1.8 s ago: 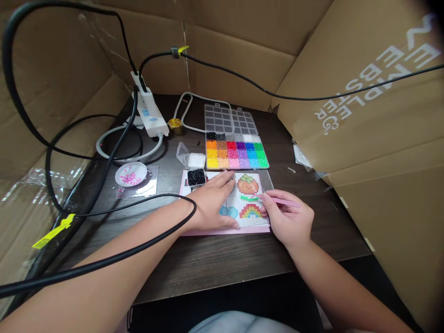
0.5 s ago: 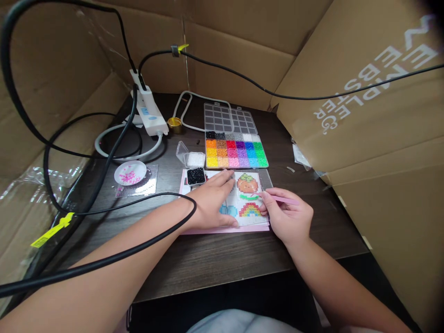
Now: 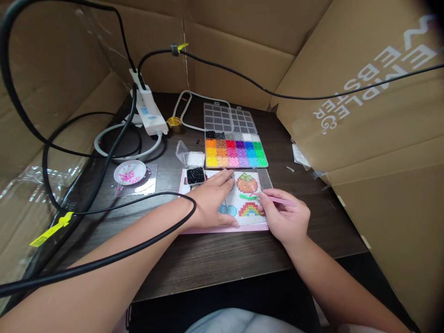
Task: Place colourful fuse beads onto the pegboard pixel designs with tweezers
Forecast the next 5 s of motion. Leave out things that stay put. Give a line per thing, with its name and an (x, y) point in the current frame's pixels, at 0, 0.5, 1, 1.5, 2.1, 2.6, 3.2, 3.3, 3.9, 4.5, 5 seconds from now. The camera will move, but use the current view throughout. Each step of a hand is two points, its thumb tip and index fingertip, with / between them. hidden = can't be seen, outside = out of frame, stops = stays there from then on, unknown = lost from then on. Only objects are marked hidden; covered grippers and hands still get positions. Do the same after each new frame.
pink tweezers: (275, 199) (276, 199) (264, 150) (219, 147) (222, 146) (275, 169) (276, 198) (276, 198) (273, 198) (285, 183) (221, 145)
right hand: (260, 195)/(260, 194) (260, 197)/(261, 196) (247, 148)/(249, 151) (204, 145)/(209, 149) (208, 144)/(213, 149) (258, 167)/(261, 166) (260, 193)/(263, 192) (260, 194)/(263, 193) (258, 194)/(261, 194) (267, 176)/(269, 176) (209, 145)/(211, 146)

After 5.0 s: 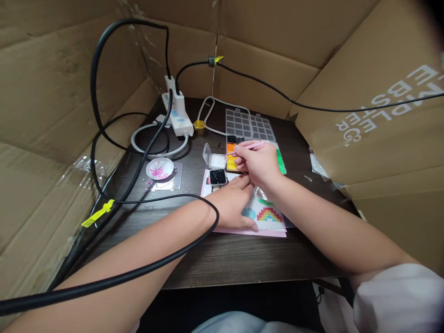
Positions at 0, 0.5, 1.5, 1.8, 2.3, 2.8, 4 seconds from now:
pink tweezers: (246, 148) (246, 151) (308, 190) (306, 191) (305, 191) (306, 182) (306, 145)
right hand: (234, 147)/(236, 148) (232, 148)/(236, 154) (296, 193)/(293, 191) (293, 194)/(291, 193) (292, 193)/(289, 193) (298, 183)/(295, 184) (293, 143)/(293, 146)

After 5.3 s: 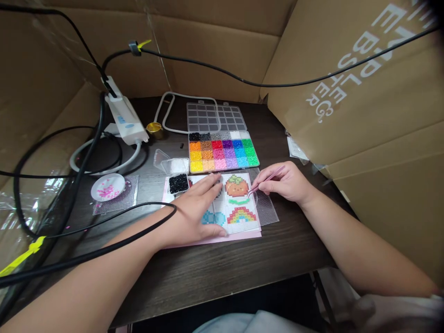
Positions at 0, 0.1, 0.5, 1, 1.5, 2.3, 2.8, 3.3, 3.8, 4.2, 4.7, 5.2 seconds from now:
pink tweezers: (266, 179) (266, 180) (266, 179) (267, 178) (285, 150) (267, 183) (267, 183) (274, 165) (281, 152) (266, 182) stops
right hand: (257, 187)/(255, 187) (256, 188)/(254, 187) (257, 187)/(255, 187) (256, 187)/(254, 186) (272, 149)/(272, 153) (258, 192)/(256, 191) (257, 192)/(255, 191) (265, 169)/(263, 170) (267, 152)/(265, 155) (259, 188)/(256, 186) (256, 191)/(255, 190) (256, 191)/(255, 189)

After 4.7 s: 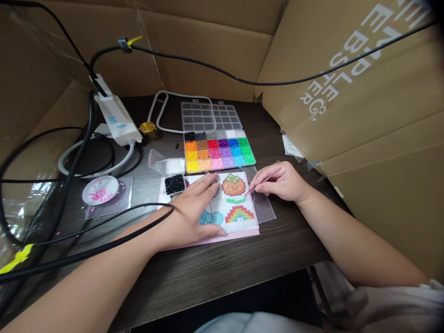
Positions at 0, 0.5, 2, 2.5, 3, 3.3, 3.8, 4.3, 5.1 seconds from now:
pink tweezers: (263, 181) (263, 181) (262, 184) (262, 183) (262, 180) (262, 182) (261, 181) (279, 148) (275, 150)
right hand: (253, 190)/(252, 188) (253, 190)/(251, 188) (253, 193)/(250, 191) (252, 192)/(250, 191) (253, 190)/(251, 189) (252, 191)/(250, 190) (252, 190)/(250, 189) (266, 148)/(267, 153) (262, 148)/(265, 152)

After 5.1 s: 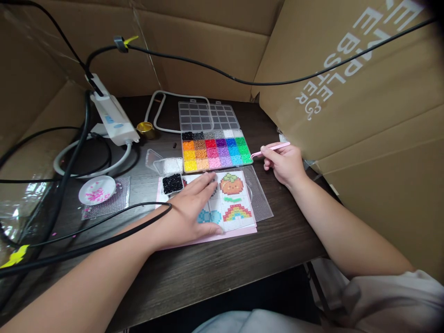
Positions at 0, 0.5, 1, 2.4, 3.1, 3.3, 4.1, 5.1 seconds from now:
pink tweezers: (271, 149) (269, 155) (258, 181) (277, 147) (261, 174) (261, 174) (256, 163) (254, 166)
right hand: (259, 147)/(262, 152) (261, 156)/(261, 159) (249, 189)/(246, 188) (269, 146)/(269, 151) (249, 181)/(248, 181) (248, 181)/(247, 181) (245, 169)/(244, 170) (242, 171)/(241, 172)

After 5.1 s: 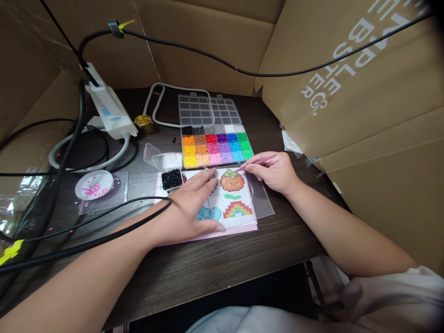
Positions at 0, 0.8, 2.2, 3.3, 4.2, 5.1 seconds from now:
pink tweezers: (256, 162) (260, 166) (261, 169) (261, 169) (274, 145) (260, 177)
right hand: (243, 167)/(242, 168) (247, 173)/(246, 173) (248, 178)/(248, 177) (248, 179)/(247, 177) (263, 144)/(262, 149) (249, 188)/(246, 185)

